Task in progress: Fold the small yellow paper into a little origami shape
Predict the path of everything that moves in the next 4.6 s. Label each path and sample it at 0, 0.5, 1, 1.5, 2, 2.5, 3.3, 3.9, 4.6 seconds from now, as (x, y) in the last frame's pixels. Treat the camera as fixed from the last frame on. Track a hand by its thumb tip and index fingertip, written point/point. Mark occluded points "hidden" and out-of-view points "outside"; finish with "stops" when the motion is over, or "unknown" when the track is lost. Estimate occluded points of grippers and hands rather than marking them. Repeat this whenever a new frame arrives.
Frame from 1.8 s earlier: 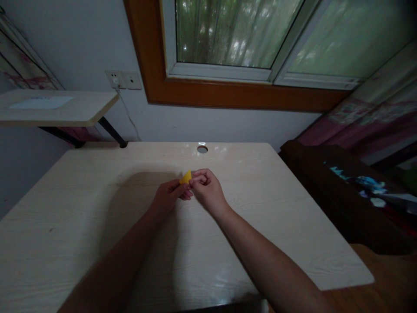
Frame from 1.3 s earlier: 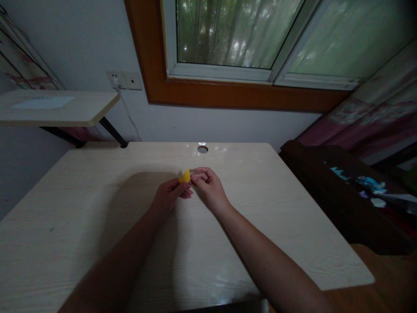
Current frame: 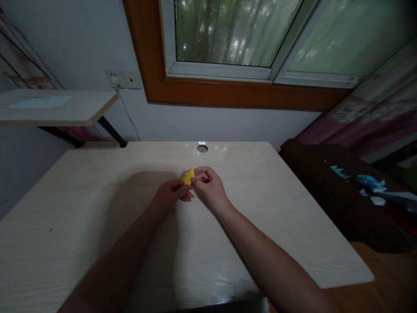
small folded yellow paper: (188, 177) (192, 173) (188, 176) (188, 174) (190, 174) (197, 170) (187, 178) (185, 186) (183, 183)
left hand: (191, 187)/(190, 192) (190, 184)/(187, 185) (189, 184)/(188, 190) (187, 181)/(187, 185) (188, 183)/(188, 188) (188, 182)/(187, 185) (191, 187)/(190, 191) (182, 179)/(179, 172) (179, 179)/(177, 174)
right hand: (192, 179)/(195, 171) (196, 175)/(200, 169) (194, 179)/(196, 172) (197, 174)/(200, 167) (191, 179)/(197, 168) (199, 173)/(205, 165) (193, 178)/(198, 167) (188, 182)/(193, 178) (187, 188)/(183, 184)

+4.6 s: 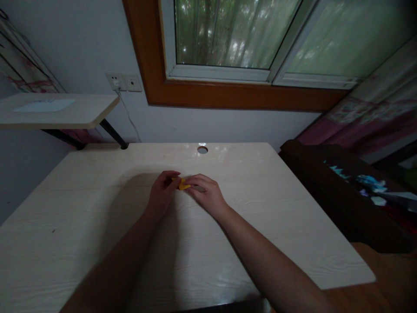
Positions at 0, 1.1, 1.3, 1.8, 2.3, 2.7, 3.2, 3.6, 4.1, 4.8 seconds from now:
left hand: (180, 180)/(178, 175) (185, 185)/(182, 182) (184, 186)/(184, 183) (182, 183)/(182, 179) (183, 183)/(183, 181) (184, 183)/(183, 181) (185, 184)/(183, 181) (185, 183)/(182, 180) (183, 181)/(179, 177) (185, 185)/(185, 181)
right hand: (187, 189)/(183, 185) (190, 184)/(187, 182) (190, 183)/(188, 183) stops

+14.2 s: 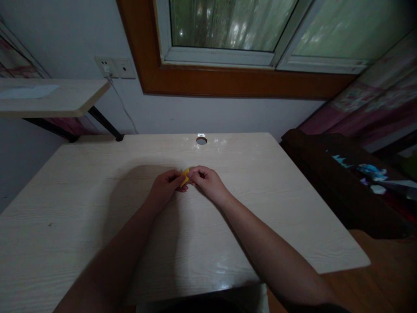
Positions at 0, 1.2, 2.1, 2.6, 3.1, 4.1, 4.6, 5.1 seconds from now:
small folded yellow paper: (186, 177) (188, 180) (184, 177) (183, 170) (185, 170) (183, 171) (181, 170) (184, 178)
left hand: (187, 177)/(186, 180) (188, 181)/(187, 184) (190, 180)/(187, 185) (185, 173)/(183, 176) (185, 174)/(185, 176) (184, 174)/(180, 177) (181, 172)/(178, 175) (188, 176)/(184, 176)

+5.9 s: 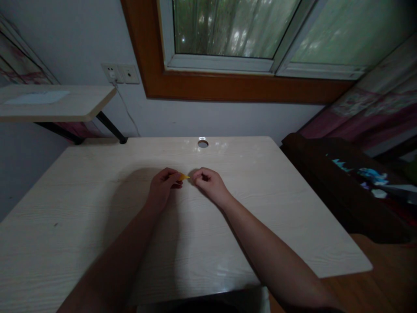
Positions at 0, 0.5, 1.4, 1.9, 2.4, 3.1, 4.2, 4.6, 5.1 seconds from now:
left hand: (180, 174)/(179, 176) (184, 175)/(182, 176) (187, 177)/(186, 179) (186, 177)/(185, 179) (187, 180)/(185, 182) (187, 177)/(185, 181) (181, 172)/(184, 179) (170, 167)/(176, 170) (183, 174)/(184, 177)

